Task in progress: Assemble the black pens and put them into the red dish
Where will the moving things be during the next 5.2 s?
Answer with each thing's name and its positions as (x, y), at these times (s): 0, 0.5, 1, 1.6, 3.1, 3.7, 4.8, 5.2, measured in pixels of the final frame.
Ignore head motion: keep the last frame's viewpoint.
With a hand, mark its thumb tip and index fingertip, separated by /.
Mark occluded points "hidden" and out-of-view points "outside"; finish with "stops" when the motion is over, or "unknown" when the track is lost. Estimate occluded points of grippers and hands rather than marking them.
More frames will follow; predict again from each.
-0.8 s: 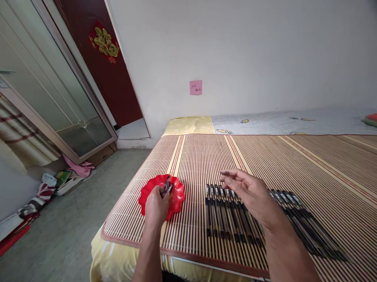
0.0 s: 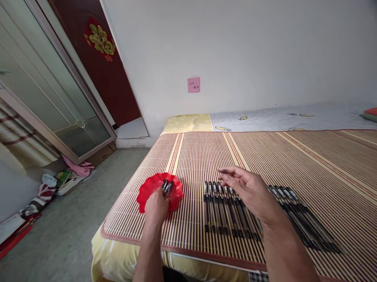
left hand: (167, 198)/(165, 196) (159, 192)/(157, 192) (164, 196)/(162, 193) (166, 194)/(163, 193) (162, 199)/(162, 199) (162, 199)/(162, 200) (168, 184)/(166, 187) (203, 199)/(199, 194)
right hand: (221, 175)/(217, 172) (222, 175)/(218, 173) (209, 182)/(206, 180) (166, 220)/(169, 208) (172, 218)/(171, 213) (169, 218)/(169, 211) (231, 168)/(225, 164) (274, 161)/(267, 159)

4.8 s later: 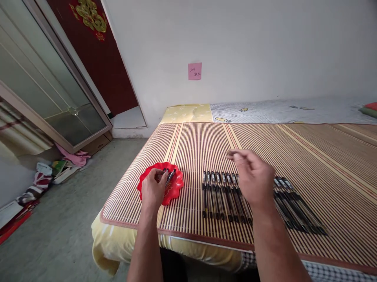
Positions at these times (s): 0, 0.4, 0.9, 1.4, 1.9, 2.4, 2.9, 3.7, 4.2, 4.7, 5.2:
black pen barrel: (204, 201) (204, 201) (204, 201) (202, 192) (200, 191) hidden hidden (202, 180) (203, 179) (206, 179) (205, 180)
pen refill with tip: hidden hidden hidden hidden hidden hidden hidden (204, 178) (223, 168) (237, 160) (241, 160)
left hand: (167, 173)/(165, 176) (202, 188)/(198, 183) (204, 197)/(199, 182) (202, 194)/(195, 182) (202, 197)/(197, 183) (194, 199)/(195, 183) (191, 196)/(191, 184) (204, 185)/(198, 170) (206, 178)/(205, 173) (209, 181)/(211, 174) (207, 181)/(211, 174)
right hand: (232, 157)/(226, 152) (279, 149)/(272, 146) (290, 148)/(282, 146) (277, 149)/(269, 147) (272, 149)/(265, 147) (267, 149)/(259, 148) (261, 150)/(253, 148) (205, 168)/(200, 169) (239, 152)/(234, 152) (260, 147)/(254, 148) (258, 150)/(253, 149)

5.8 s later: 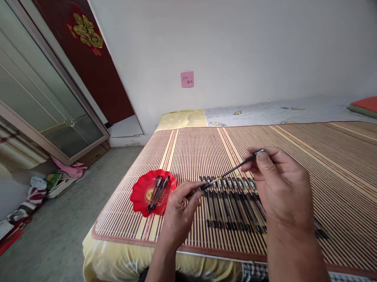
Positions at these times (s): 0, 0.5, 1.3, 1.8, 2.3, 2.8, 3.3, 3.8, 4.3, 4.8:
black pen barrel: (199, 191) (204, 194) (207, 192) (209, 191) (209, 191) (211, 192) (210, 194) (205, 193) (167, 179) (167, 179)
pen refill with tip: (234, 168) (223, 173) (213, 179) hidden hidden hidden hidden hidden hidden hidden
clear and black pen cap: (201, 181) (201, 181) (201, 181) (201, 181) (201, 181) (201, 181) (201, 181) (201, 181) (201, 183) (190, 195)
left hand: (201, 192)/(208, 185) (205, 194)/(210, 190) (206, 193)/(210, 192) (210, 197)/(210, 192) (211, 196)/(210, 191) (212, 196)/(212, 192) (216, 197)/(211, 191) (208, 199)/(206, 205) (172, 182)/(171, 184) (169, 182)/(172, 185)
right hand: (254, 152)/(249, 151) (230, 161)/(224, 160) (214, 174)/(206, 174) (216, 170)/(209, 173) (214, 174)/(210, 177) (214, 174)/(213, 180) (210, 172)/(214, 182) (207, 173)/(209, 182) (208, 184)/(198, 182) (191, 189)/(187, 185)

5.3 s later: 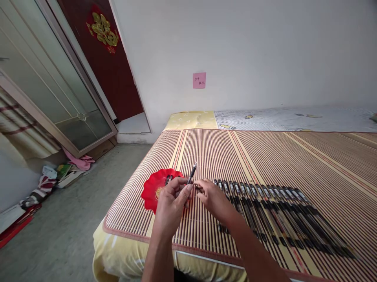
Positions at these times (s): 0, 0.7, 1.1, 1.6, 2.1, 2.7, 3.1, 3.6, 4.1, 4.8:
black pen barrel: (190, 180) (209, 188) (209, 188) (210, 189) (158, 184) (167, 186) stops
clear and black pen cap: (199, 190) (226, 166) (216, 177) (215, 177) (161, 176) (169, 181) stops
left hand: (192, 184)/(192, 185) (209, 192)/(208, 195) (208, 191)/(209, 195) (212, 193)/(210, 197) (158, 186)/(158, 189) (165, 196)/(165, 194) (164, 197)/(164, 195) (165, 195)/(164, 194) (163, 199)/(165, 197) (164, 194)/(164, 191)
right hand: (201, 192)/(192, 187) (227, 166)/(225, 159) (218, 173)/(214, 169) (216, 173)/(212, 168) (217, 174)/(213, 167) (214, 177)/(209, 172) (214, 177)/(209, 173) (212, 179)/(208, 175) stops

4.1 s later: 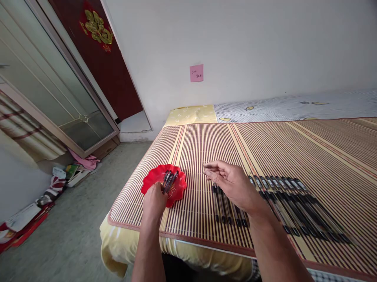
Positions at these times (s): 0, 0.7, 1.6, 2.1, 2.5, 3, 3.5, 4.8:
black pen barrel: (216, 204) (216, 204) (216, 204) (216, 204) (216, 198) (204, 194) (202, 195) (203, 179)
pen refill with tip: hidden hidden hidden hidden hidden hidden (203, 193) (204, 177)
left hand: (162, 194)/(165, 191) (164, 189)/(163, 186) (177, 178)/(175, 177) (215, 195)/(209, 178) (214, 197)/(208, 179) (202, 196)/(202, 179) (203, 200)/(199, 201) (207, 188)/(201, 192)
right hand: (205, 171)/(202, 168) (203, 173)/(200, 169) (230, 160)/(224, 157) (230, 160)/(225, 156) (233, 159)/(228, 156) (228, 161)/(223, 157) (223, 162)/(219, 159) (215, 166)/(210, 165)

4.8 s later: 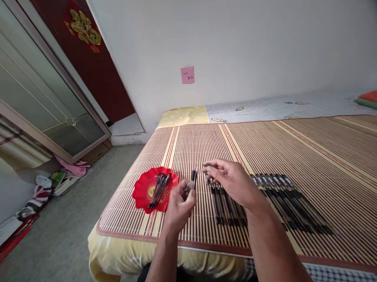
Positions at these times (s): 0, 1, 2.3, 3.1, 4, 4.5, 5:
black pen barrel: (192, 182) (194, 180) (201, 187) (204, 185) (208, 187) stops
pen refill with tip: (195, 179) (202, 178) (230, 163) (211, 171) hidden hidden hidden
left hand: (197, 190)/(192, 194) (200, 186)/(198, 189) (203, 189)/(204, 191) (204, 188)/(211, 191) (209, 190)/(212, 194) stops
right hand: (205, 167)/(200, 166) (204, 166)/(202, 169) (243, 148)/(238, 145) (215, 164)/(205, 163) (211, 169)/(211, 175) (211, 169)/(211, 174) (212, 167)/(207, 170)

